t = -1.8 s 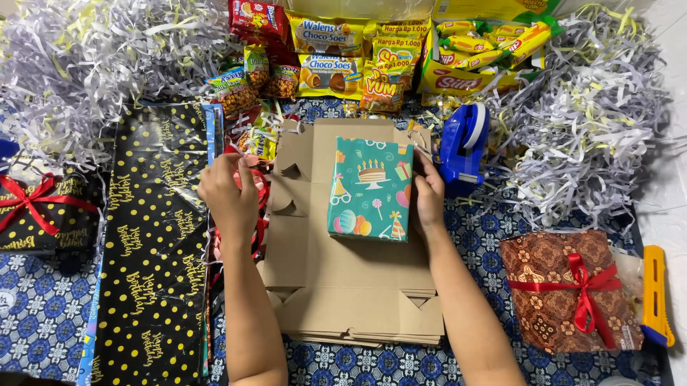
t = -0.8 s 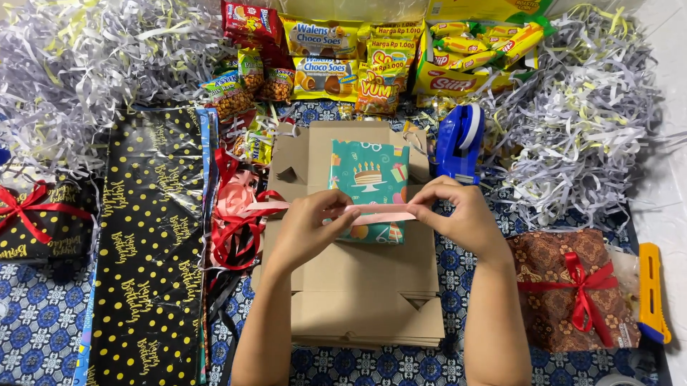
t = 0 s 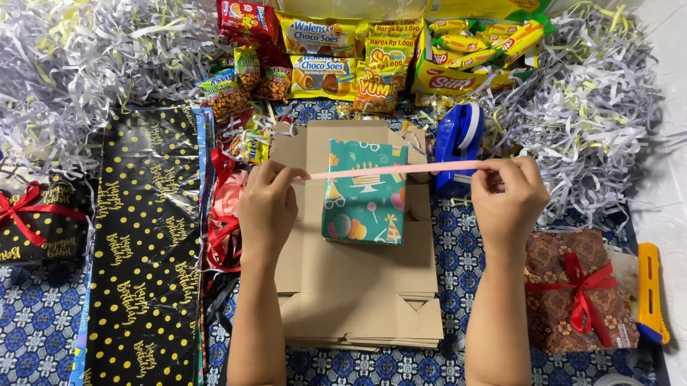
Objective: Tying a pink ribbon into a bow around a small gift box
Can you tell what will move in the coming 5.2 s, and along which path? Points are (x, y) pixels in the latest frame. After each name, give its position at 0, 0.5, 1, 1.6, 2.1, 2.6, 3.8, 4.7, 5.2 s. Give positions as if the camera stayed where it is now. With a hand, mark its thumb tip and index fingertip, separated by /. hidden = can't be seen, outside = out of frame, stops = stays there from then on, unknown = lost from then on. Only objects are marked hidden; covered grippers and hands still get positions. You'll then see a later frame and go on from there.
teal birthday-print gift box: (365, 192) (365, 192) (365, 192) (365, 192) (358, 188) (419, 101) (355, 186) stops
pink ribbon: (391, 169) (383, 201) (375, 211) (389, 216) (369, 213) (379, 202) (306, 197) (405, 206) (405, 208)
left hand: (284, 183)/(302, 177) (299, 201)/(306, 191) (294, 209)/(293, 197) (312, 204)/(303, 207) (314, 210)/(309, 215) (306, 207)/(300, 210) (294, 196)/(284, 203) (266, 197)/(266, 186) (286, 192)/(278, 190)
right hand: (490, 170)/(482, 166) (463, 224)/(453, 229) (458, 241)/(462, 245) (472, 245)/(466, 238) (378, 175)/(391, 166) (445, 98)/(474, 84) (375, 175)/(387, 170) (435, 209)/(425, 201) (423, 212)/(414, 202)

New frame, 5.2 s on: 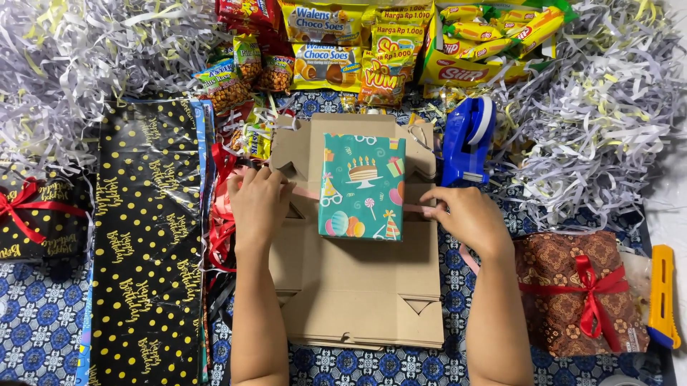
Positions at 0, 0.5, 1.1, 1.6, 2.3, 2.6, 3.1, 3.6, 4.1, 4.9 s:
pink ribbon: (412, 208) (412, 198) (415, 190) (420, 186) (437, 180) (433, 178) (436, 180) (438, 180) (452, 169) (403, 143)
left hand: (289, 188)/(280, 186) (288, 186)/(280, 183) (297, 173)/(282, 175) (300, 191)/(297, 157) (263, 181)/(277, 167) (250, 171)/(248, 158) (252, 176)/(243, 140) (250, 165)/(205, 145) (316, 152)/(319, 126) (398, 144)/(396, 157)
right hand: (432, 214)/(422, 203) (432, 197)/(425, 195) (437, 189)/(445, 186) (437, 186)/(422, 170) (476, 174)/(482, 154) (470, 173)/(474, 153) (480, 179)/(478, 160) (511, 193)/(497, 163) (466, 162)/(470, 155) (381, 116)/(387, 111)

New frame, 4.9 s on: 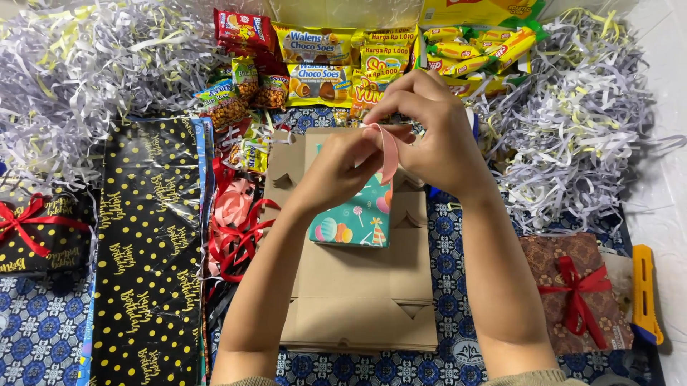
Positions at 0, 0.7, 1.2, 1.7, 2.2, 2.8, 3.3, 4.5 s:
pink ribbon: (386, 150) (383, 137) (393, 182) (347, 169) (349, 185) (354, 191) (361, 193) (378, 192)
left hand: (382, 152)/(381, 163) (387, 132)/(398, 137) (391, 178)/(392, 172) (274, 147)/(298, 161) (272, 187)/(291, 189) (299, 195)/(275, 188) (335, 199)/(332, 195) (329, 202)/(355, 194)
right hand: (365, 127)/(370, 122) (363, 161)/(368, 160) (358, 149)/(364, 123) (380, 157)/(412, 171) (409, 176)/(426, 197) (402, 190)/(395, 176) (385, 191)/(383, 181) (401, 210)/(395, 208)

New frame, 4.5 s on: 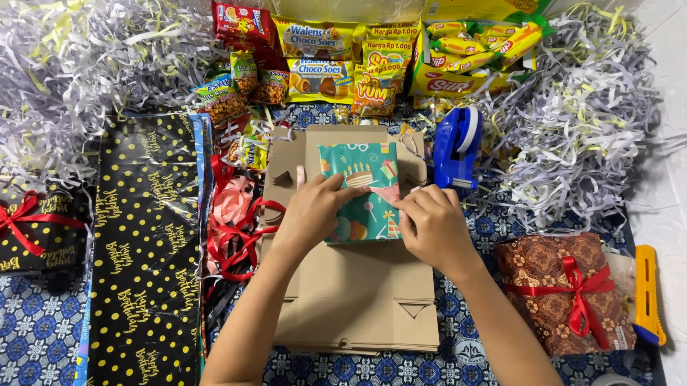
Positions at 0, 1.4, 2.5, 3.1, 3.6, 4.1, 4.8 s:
pink ribbon: (381, 192) (383, 192) (373, 188) (364, 188) (343, 192) (344, 193) (353, 189)
left hand: (332, 202)/(357, 194) (323, 196)/(366, 195) (325, 205)/(363, 194) (324, 201)/(360, 193) (313, 194)/(309, 199) (315, 213)/(314, 209) (329, 198)/(330, 196)
right hand: (405, 210)/(398, 208) (407, 196)/(407, 198) (375, 188)/(375, 186) stops

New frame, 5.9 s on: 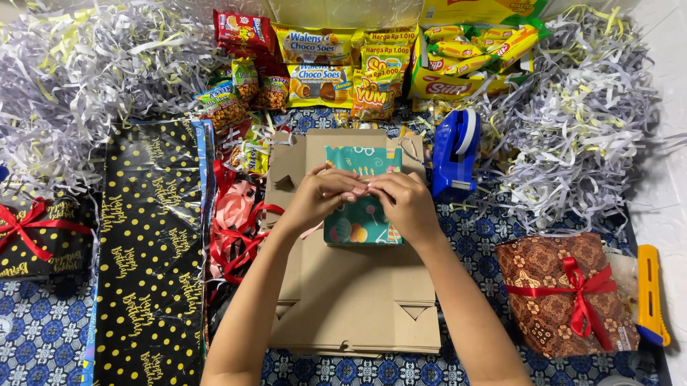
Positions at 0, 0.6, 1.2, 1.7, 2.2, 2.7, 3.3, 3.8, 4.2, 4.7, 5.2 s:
left hand: (360, 198)/(363, 195) (365, 190)/(362, 181) (369, 188)/(361, 179) (365, 187)/(359, 183) (360, 193)/(362, 187) (358, 188)/(361, 190) (368, 195)/(366, 193) (367, 193)/(366, 185) (366, 188)/(364, 176) (361, 190)/(361, 186) (359, 195)/(358, 195)
right hand: (370, 187)/(367, 188) (371, 184)/(370, 179) (373, 186)/(367, 181) (372, 187)/(368, 182) (363, 190)/(361, 182) (369, 188)/(366, 185) (376, 188)/(374, 186) (376, 186)/(375, 183) (377, 185)/(375, 182) stops

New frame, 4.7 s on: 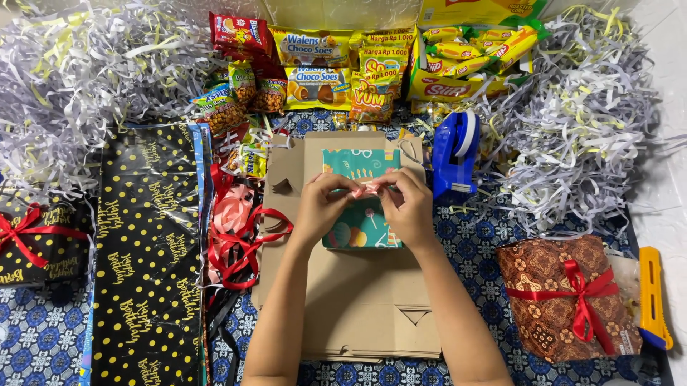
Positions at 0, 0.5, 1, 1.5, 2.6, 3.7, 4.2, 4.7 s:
left hand: (360, 194)/(360, 190) (358, 199)/(356, 199) (348, 203)/(350, 200) (357, 195)/(354, 191) (358, 198)/(358, 192) (359, 191)/(361, 190) (361, 191)/(356, 191) (363, 189)/(355, 192)
right hand: (379, 181)/(374, 184) (378, 185)/(373, 184) (384, 184)/(380, 182) (368, 195)/(368, 198) (369, 190)/(368, 189) (370, 197)/(369, 195) (366, 195)/(368, 197) (368, 200)/(369, 203)

